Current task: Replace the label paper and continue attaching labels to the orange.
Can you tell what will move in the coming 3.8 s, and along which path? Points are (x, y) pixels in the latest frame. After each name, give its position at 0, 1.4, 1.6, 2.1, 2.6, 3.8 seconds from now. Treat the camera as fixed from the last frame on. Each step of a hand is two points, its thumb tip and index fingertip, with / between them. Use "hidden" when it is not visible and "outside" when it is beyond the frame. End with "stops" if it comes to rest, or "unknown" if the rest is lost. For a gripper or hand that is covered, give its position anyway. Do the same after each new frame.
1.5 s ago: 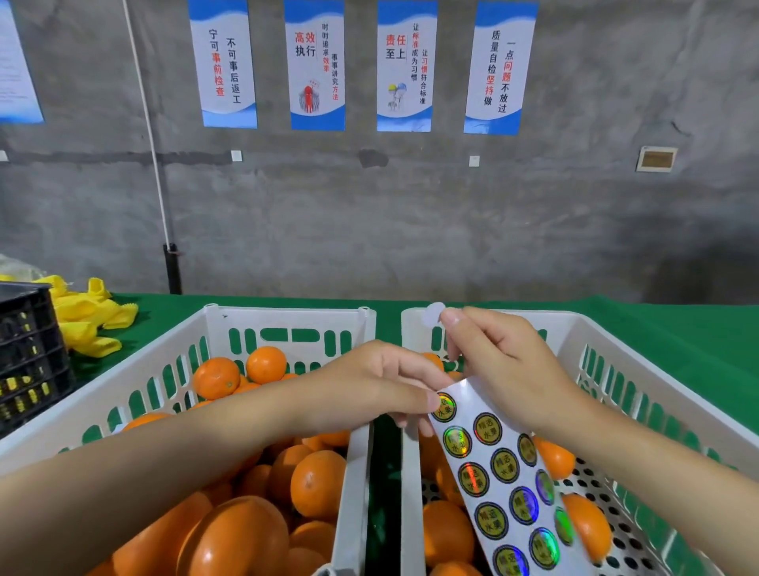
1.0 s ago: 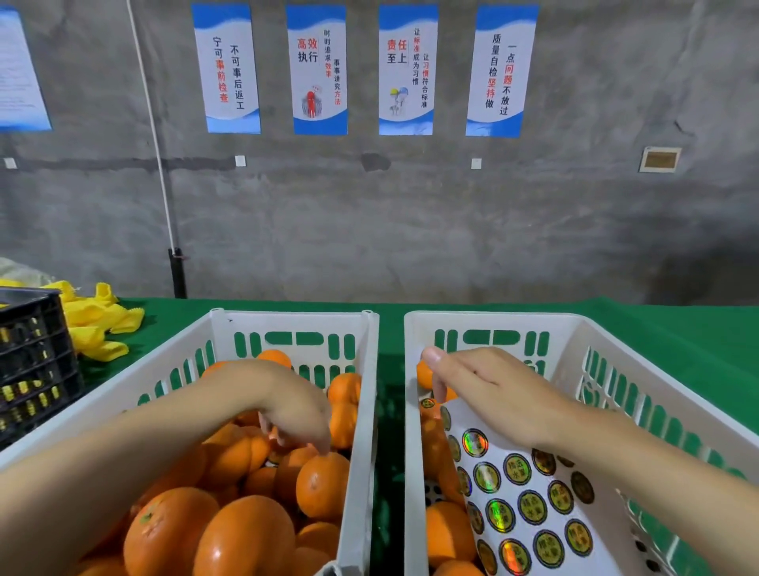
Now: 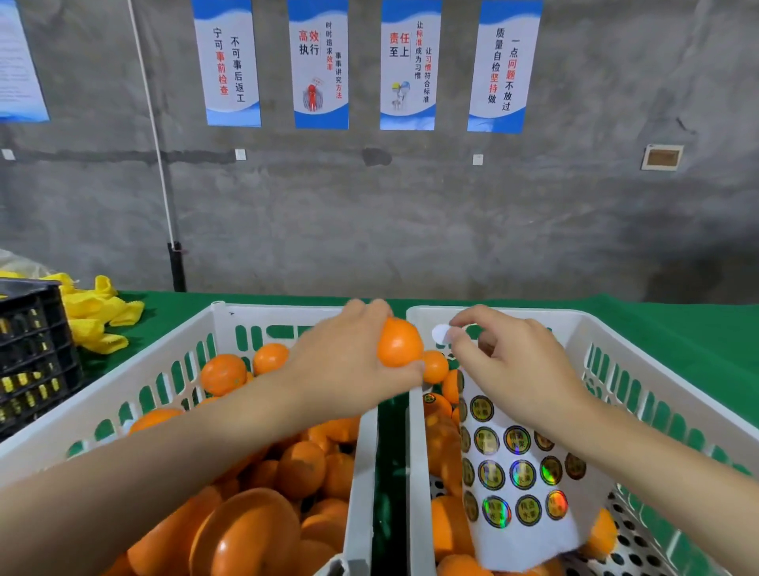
white sheet of holographic labels: (522, 475) (500, 468) (497, 456) (485, 449) (447, 367) (442, 402)
orange: (396, 344) (410, 366) (427, 376) hidden hidden hidden
round label sticker: (441, 334) (426, 351) (454, 370) hidden hidden hidden
round label sticker: hidden hidden hidden hidden (425, 288) (434, 344)
left hand: (428, 367)/(393, 329) (444, 392)/(415, 357) (453, 412)/(443, 339) (461, 334)/(473, 355) (422, 324)/(440, 347) (427, 356)/(442, 352)
right hand: (452, 329)/(445, 331) (446, 348)/(433, 368) (467, 304)/(443, 328) (453, 307)/(446, 321) (467, 303)/(462, 292) (444, 344)/(429, 345)

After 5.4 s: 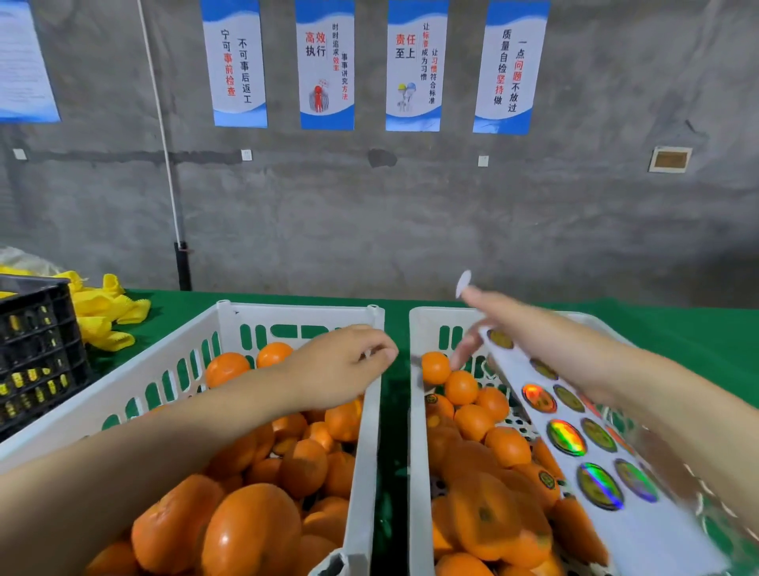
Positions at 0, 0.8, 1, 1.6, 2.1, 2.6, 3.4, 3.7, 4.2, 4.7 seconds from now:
white sheet of holographic labels: (587, 451) (557, 495) (553, 484) (538, 456) (539, 466) (508, 449) (489, 457) (466, 429) (469, 438) (487, 442)
orange: hidden (320, 376) (367, 324) (423, 373) (420, 371) (449, 410) hidden hidden hidden hidden
round label sticker: (464, 284) (436, 356) (447, 343) (430, 346) (427, 353) hidden hidden hidden hidden hidden
round label sticker: hidden hidden hidden hidden hidden (481, 369) (456, 353) (436, 337) (436, 350) (441, 324)
left hand: (390, 352)/(397, 355) (342, 397)/(307, 379) (395, 336)/(357, 322) (454, 404)/(424, 363) (451, 403)/(419, 365) (458, 437)/(454, 384) (447, 367)/(455, 384) (428, 351)/(440, 358) (422, 361)/(430, 382) (436, 370)/(456, 363)
right hand: (459, 280)/(447, 363) (436, 351)/(449, 383) (452, 337)/(449, 349) (441, 351)/(435, 353) (438, 358)/(413, 355) (466, 296)/(471, 350) (461, 312)/(457, 323) (438, 345)/(432, 341) (440, 349)/(433, 361) (455, 318)/(444, 336)

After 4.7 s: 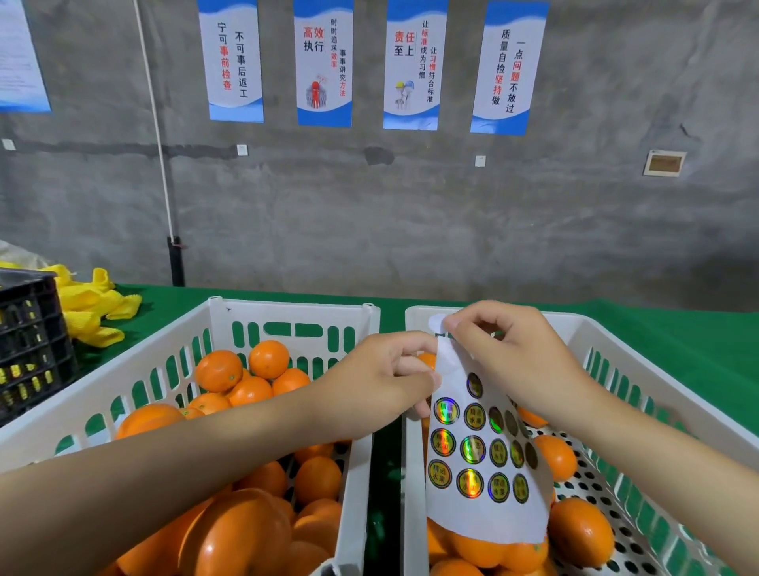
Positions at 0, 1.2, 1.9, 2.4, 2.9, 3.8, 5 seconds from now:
white sheet of holographic labels: (484, 445) (522, 488) (528, 486) (508, 459) (509, 475) (493, 453) (438, 376)
orange: hidden hidden (338, 324) (412, 365) (408, 359) (424, 379) hidden
round label sticker: (439, 323) (435, 326) (430, 358) (446, 329) (428, 348) (453, 377) hidden
left hand: (433, 370)/(453, 364) (269, 416)/(240, 407) (361, 334)/(331, 308) (436, 404)/(429, 325) (433, 391)/(420, 317) (445, 414)/(453, 342) (411, 332)/(434, 350)
right hand: (453, 317)/(441, 336) (447, 319)/(440, 380) (434, 345)/(440, 369) (452, 323)/(448, 319) (424, 365)/(416, 339) (466, 289)/(443, 316) (436, 342)/(435, 332)

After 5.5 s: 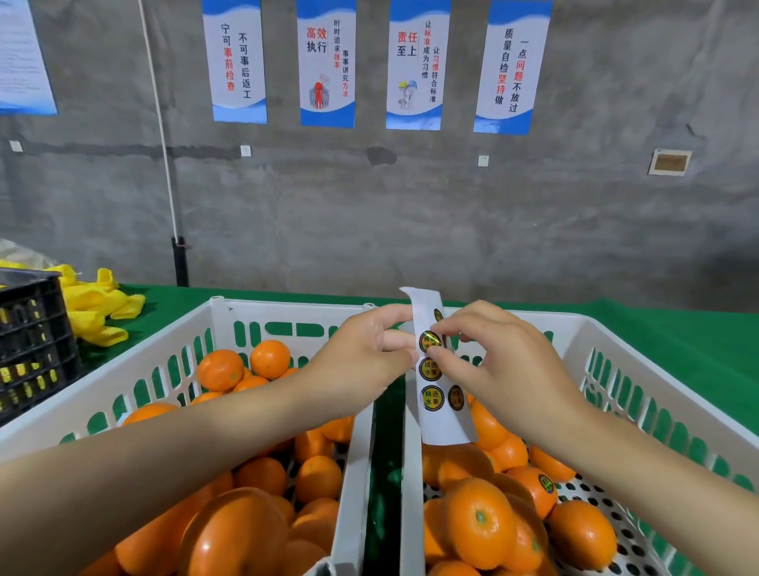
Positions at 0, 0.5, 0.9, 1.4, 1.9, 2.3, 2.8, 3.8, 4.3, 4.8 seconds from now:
white sheet of holographic labels: (436, 374) (436, 378) (433, 387) (450, 425) (452, 421) (460, 431) (461, 441) (490, 461) (503, 478) (515, 481)
round label sticker: (431, 342) (431, 344) (434, 350) (433, 371) (436, 355) (437, 364) (440, 365) (459, 321) (437, 344) (438, 355)
left hand: (411, 351)/(438, 319) (416, 348)/(419, 291) (423, 352)/(411, 280) (431, 370)/(445, 291) (423, 354)/(427, 287) (433, 363)/(442, 306) (427, 363)/(436, 310) (445, 394)/(455, 302) unknown
right hand: (431, 345)/(429, 328) (423, 359)/(424, 334) (427, 354)/(418, 344) (434, 368)/(429, 385) (426, 361)/(428, 376) (436, 367)/(460, 390) (429, 371)/(459, 392) (467, 323)/(448, 341) (442, 337)/(448, 366) (443, 346)/(441, 364)

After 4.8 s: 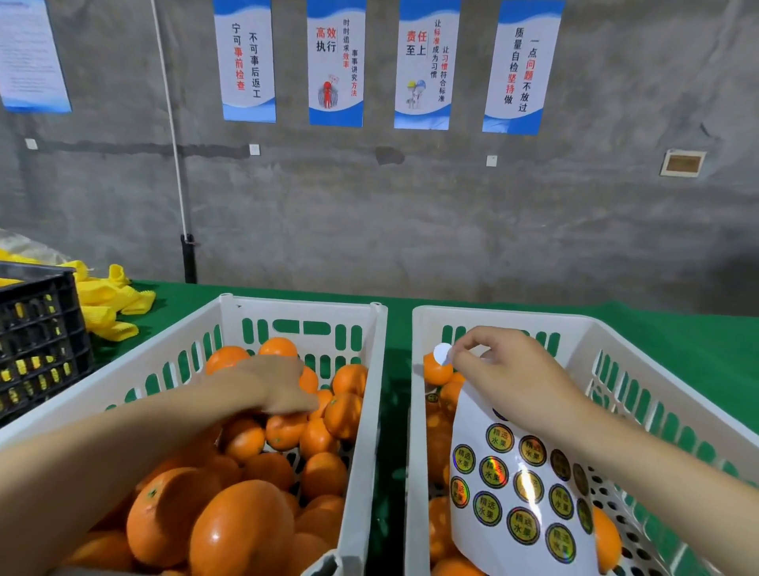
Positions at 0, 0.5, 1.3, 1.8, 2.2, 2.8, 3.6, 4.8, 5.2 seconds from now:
white sheet of holographic labels: (519, 481) (505, 444) (515, 468) (523, 465) (509, 461) (510, 441) (456, 397) (504, 438) (501, 449)
orange: (296, 382) (407, 341) (413, 354) (416, 352) hidden hidden hidden hidden hidden
large orange: (243, 528) (243, 528) (243, 528) (243, 528) (243, 528) (243, 528) (243, 528) (243, 528) (289, 433)
round label sticker: (444, 354) (466, 319) (435, 345) (434, 341) hidden hidden hidden hidden hidden
round label sticker: hidden hidden hidden hidden hidden hidden (438, 368) (447, 333) (439, 350)
left hand: (320, 401)/(298, 391) (436, 362)/(420, 308) (434, 378)/(428, 316) (437, 377)/(428, 317) (460, 435)/(479, 380) (478, 403)/(478, 406) (431, 363)/(455, 352) (335, 424)/(331, 425) unknown
right hand: (449, 346)/(447, 363) (473, 312)/(465, 307) (435, 360)/(424, 346) (451, 339)/(437, 358) (471, 294)/(450, 296) (499, 288)/(490, 288) (443, 356)/(434, 352) (444, 331)/(480, 409) (440, 356)/(458, 407)

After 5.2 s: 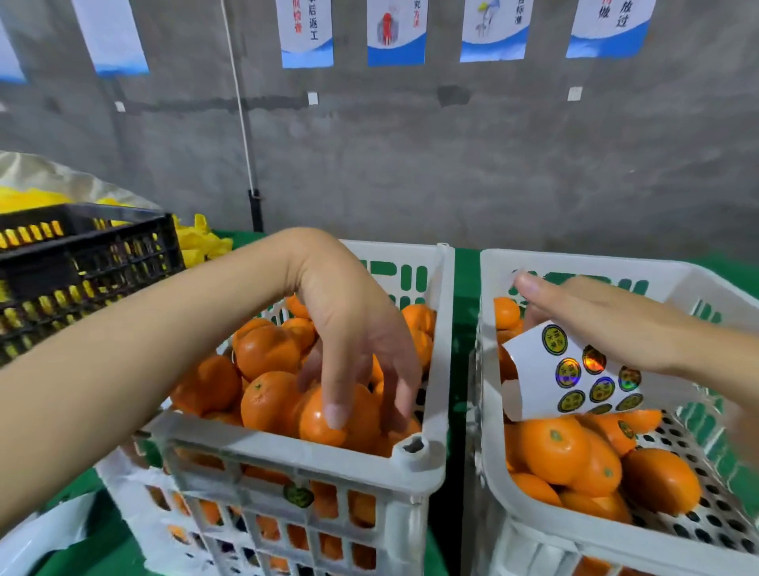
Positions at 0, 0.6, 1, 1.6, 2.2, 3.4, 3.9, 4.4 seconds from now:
white sheet of holographic labels: (581, 374) (580, 348) (568, 339) (545, 343) (556, 350) (584, 357) (521, 307) (524, 326)
large orange: (373, 345) (416, 255) (473, 270) (485, 282) (494, 274) hidden hidden hidden
round label sticker: (519, 277) (532, 238) (537, 249) (502, 272) (509, 265) hidden hidden hidden
right hand: (526, 275)/(532, 339) (551, 233)/(549, 292) (544, 243)/(536, 238) (508, 281)/(506, 286) (523, 268)/(498, 274) (565, 207)/(562, 276) (507, 283)/(505, 261) (512, 285)/(500, 284)

